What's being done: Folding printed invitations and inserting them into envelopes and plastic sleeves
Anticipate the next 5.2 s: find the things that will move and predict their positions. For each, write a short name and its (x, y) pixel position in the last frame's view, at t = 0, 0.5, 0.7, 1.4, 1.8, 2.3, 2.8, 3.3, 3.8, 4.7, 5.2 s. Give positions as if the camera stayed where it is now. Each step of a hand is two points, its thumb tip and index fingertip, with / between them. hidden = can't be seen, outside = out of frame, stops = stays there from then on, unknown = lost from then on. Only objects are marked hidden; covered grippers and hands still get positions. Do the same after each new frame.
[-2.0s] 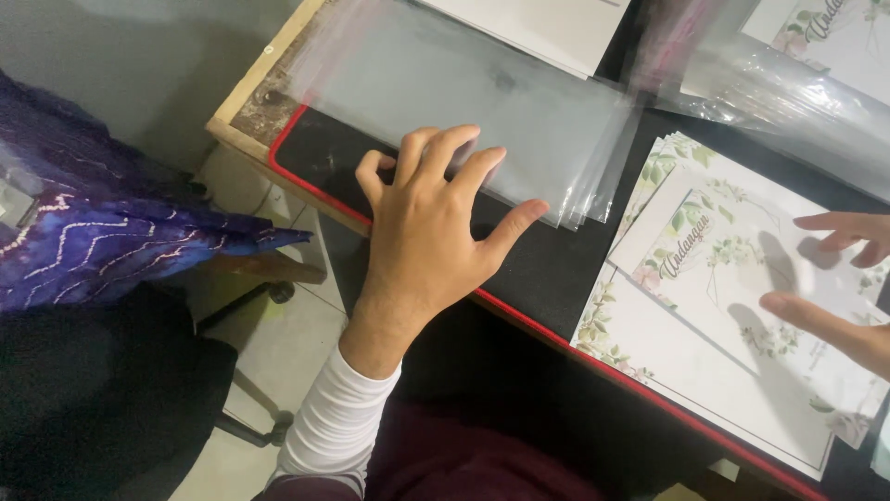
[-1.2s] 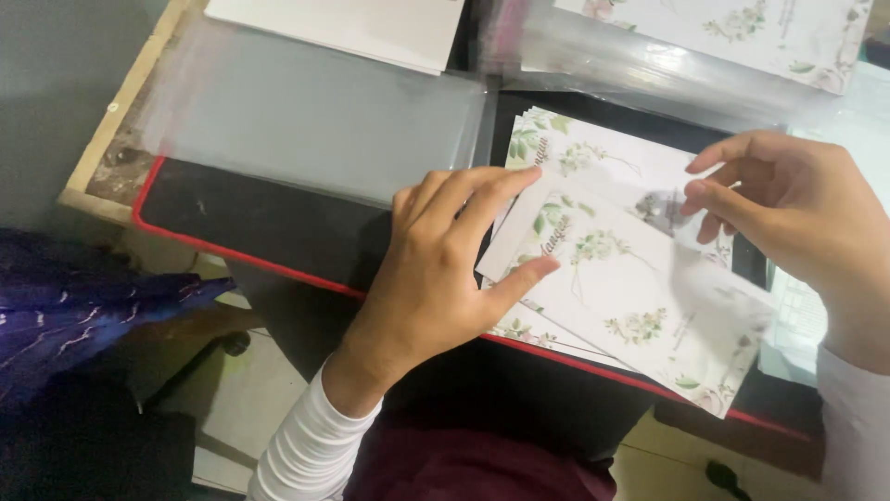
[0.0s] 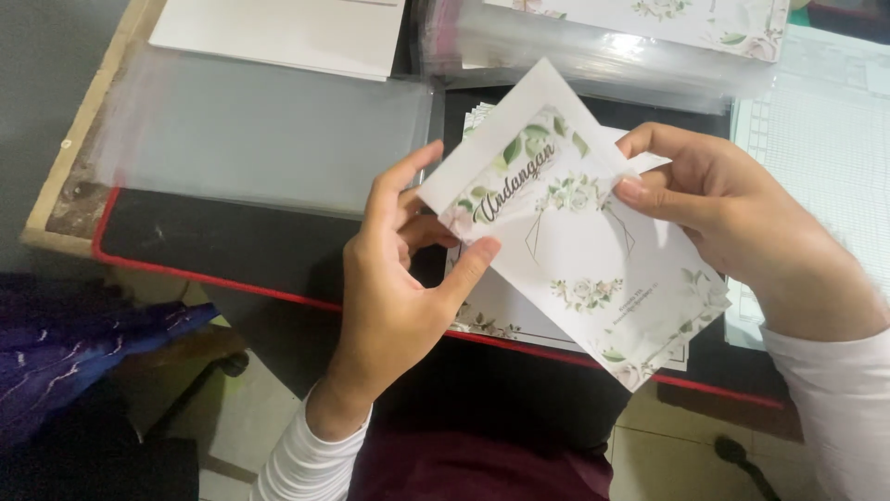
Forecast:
folded floral invitation card: (584, 253) (579, 256) (583, 236) (584, 228) stops
white envelope: (501, 132) (774, 102) (768, 101) (609, 175) (579, 265) (586, 156) (587, 196) (582, 185) (686, 156) (573, 185) (573, 177)
pale green printed form sheet: hidden hidden hidden hidden hidden hidden hidden hidden (509, 202) (501, 221) (501, 221)
left hand: (492, 242)/(437, 152) (486, 224)/(457, 146) (482, 211)/(466, 152) (561, 262)/(514, 153) (515, 186)/(519, 173) (511, 184)/(496, 139) (512, 206)/(473, 122) (543, 225)/(528, 220) (474, 199)/(457, 228) (422, 210)/(454, 194) (554, 288)/(501, 136)
right hand: (621, 187)/(607, 184) (869, 89)/(885, 68) outside/(880, 37) (660, 137)/(655, 79) (661, 191)/(567, 160) (689, 142)/(654, 168) (659, 141)/(630, 189) (653, 158)/(610, 167) (728, 119)/(716, 106) (647, 179)/(630, 195) (631, 184)/(604, 141)

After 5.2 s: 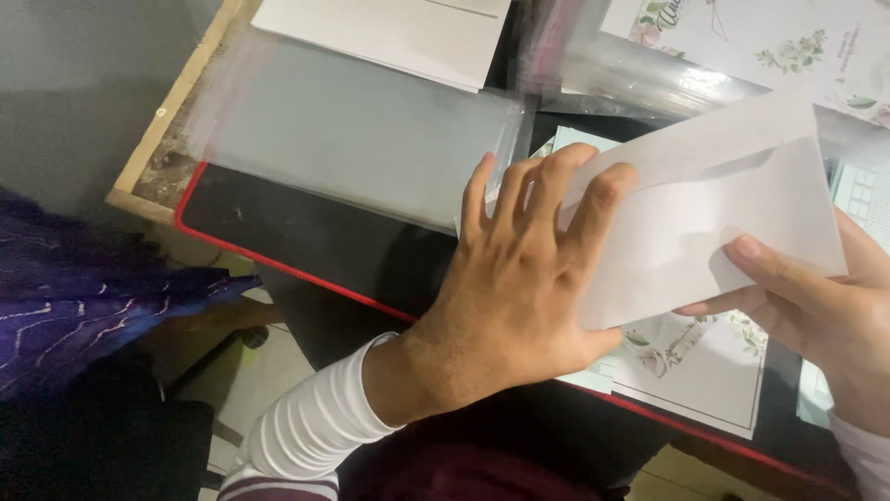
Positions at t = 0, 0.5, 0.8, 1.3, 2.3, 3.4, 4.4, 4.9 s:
white envelope: (674, 223) (428, 6) (392, 23) (397, 20) (391, 8) stops
pale green printed form sheet: (581, 250) (581, 250) (581, 250) (581, 250) (581, 250) (663, 228) (589, 262) (694, 261)
left hand: (632, 333)/(626, 176) (345, 58)/outside (384, 82)/outside (380, 56)/outside outside (631, 274)/(619, 262) (461, 378)/(492, 371) (426, 321)/(444, 339)
right hand: (733, 239)/(701, 187) (803, 199)/(731, 142) (792, 210)/(753, 148) (801, 240)/(730, 251) (721, 228)/(673, 186) (736, 293)/(728, 173) (677, 311)/(686, 308) (842, 459)/outside

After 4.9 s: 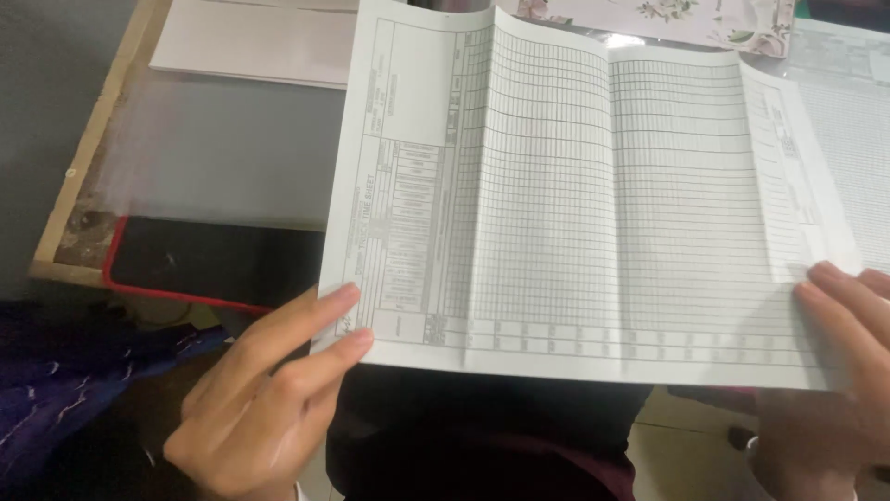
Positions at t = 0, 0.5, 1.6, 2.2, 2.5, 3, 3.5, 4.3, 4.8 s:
pale green printed form sheet: (591, 209) (552, 228) (549, 224) (546, 228) (544, 227) (535, 227) (532, 227) (519, 231) (518, 230)
left hand: (345, 325)/(367, 339) (632, 368)/(631, 341) (649, 338)/(638, 342) (645, 340)/(634, 345) (569, 324)/(575, 324) (540, 331)/(543, 327) (543, 339)/(545, 327) (435, 331)/(437, 321) (430, 324)/(434, 322)
right hand: (769, 361)/(813, 299) (710, 297)/(672, 294) (637, 296)/(631, 240) (621, 230)/(626, 157) (623, 264)/(626, 159) (534, 304)/(480, 233) (530, 278)/(495, 186) (493, 297)/(442, 225) (471, 242)/(440, 139)

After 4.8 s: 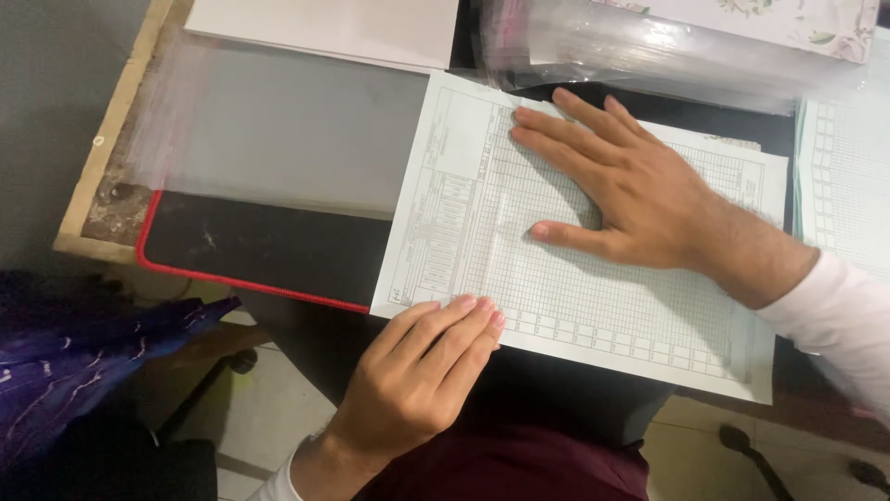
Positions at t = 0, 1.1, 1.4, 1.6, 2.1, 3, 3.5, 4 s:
pale green printed form sheet: (591, 234) (585, 231) (586, 230) (588, 229) (587, 232) (615, 240) (838, 314) outside
left hand: (493, 322)/(497, 320) (492, 291)/(528, 136) (492, 290)/(525, 134) (492, 291)/(527, 134) (474, 304)/(523, 133) (653, 347)/(659, 337) (813, 429)/(812, 419) outside
right hand: (535, 241)/(510, 132) (558, 264)/(541, 138) (612, 294)/(587, 179) (640, 305)/(611, 188) (646, 306)/(623, 189) (847, 245)/(817, 199) outside unknown

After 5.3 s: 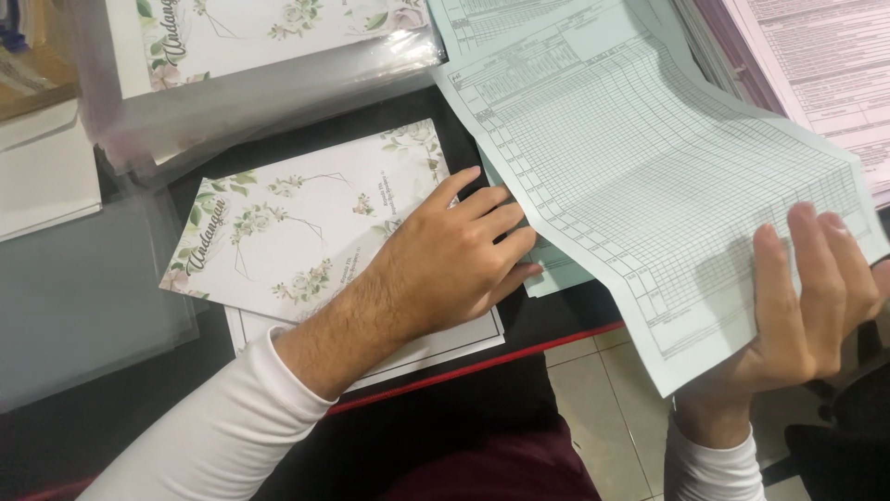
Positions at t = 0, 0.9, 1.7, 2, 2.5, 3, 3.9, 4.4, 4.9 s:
pale green printed form sheet: (661, 174) (613, 112) (595, 92) (600, 95) (600, 92) (596, 90) (588, 108) (593, 113) (592, 100)
left hand: (540, 265)/(510, 247) (472, 158)/(481, 93) (539, 226)/(525, 156) (539, 227)/(531, 159) (533, 232)/(523, 170) (551, 258)/(525, 171) (551, 260)/(540, 176) stops
right hand: (675, 299)/(746, 237) (615, 284)/(603, 185) (550, 266)/(574, 193) (529, 269)/(572, 188) (554, 257)/(560, 191) (568, 201)/(562, 136) (488, 69)/outside (464, 51)/outside (453, 19)/outside

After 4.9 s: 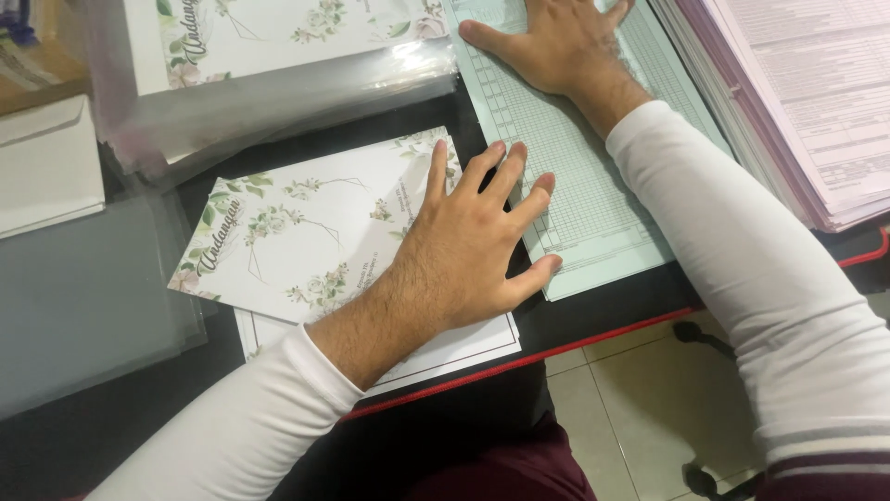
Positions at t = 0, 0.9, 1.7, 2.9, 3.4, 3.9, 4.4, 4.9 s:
folded floral invitation card: (299, 255) (299, 255) (299, 255) (299, 255) (311, 252) (329, 273) (327, 277) (309, 224)
left hand: (560, 265)/(548, 185) (561, 314)/(540, 259) (562, 324)/(530, 270) (296, 358)/(262, 393) (300, 362)/(263, 389) (305, 363)/(267, 388) (301, 362)/(267, 384) (145, 416)/(56, 297)
right hand: (464, 29)/outside (459, 23)/outside (488, 4)/outside (374, 368)/(333, 235) (396, 346)/(355, 213) (377, 296)/(365, 223) (371, 270)/(379, 243) (379, 201)/(336, 195)

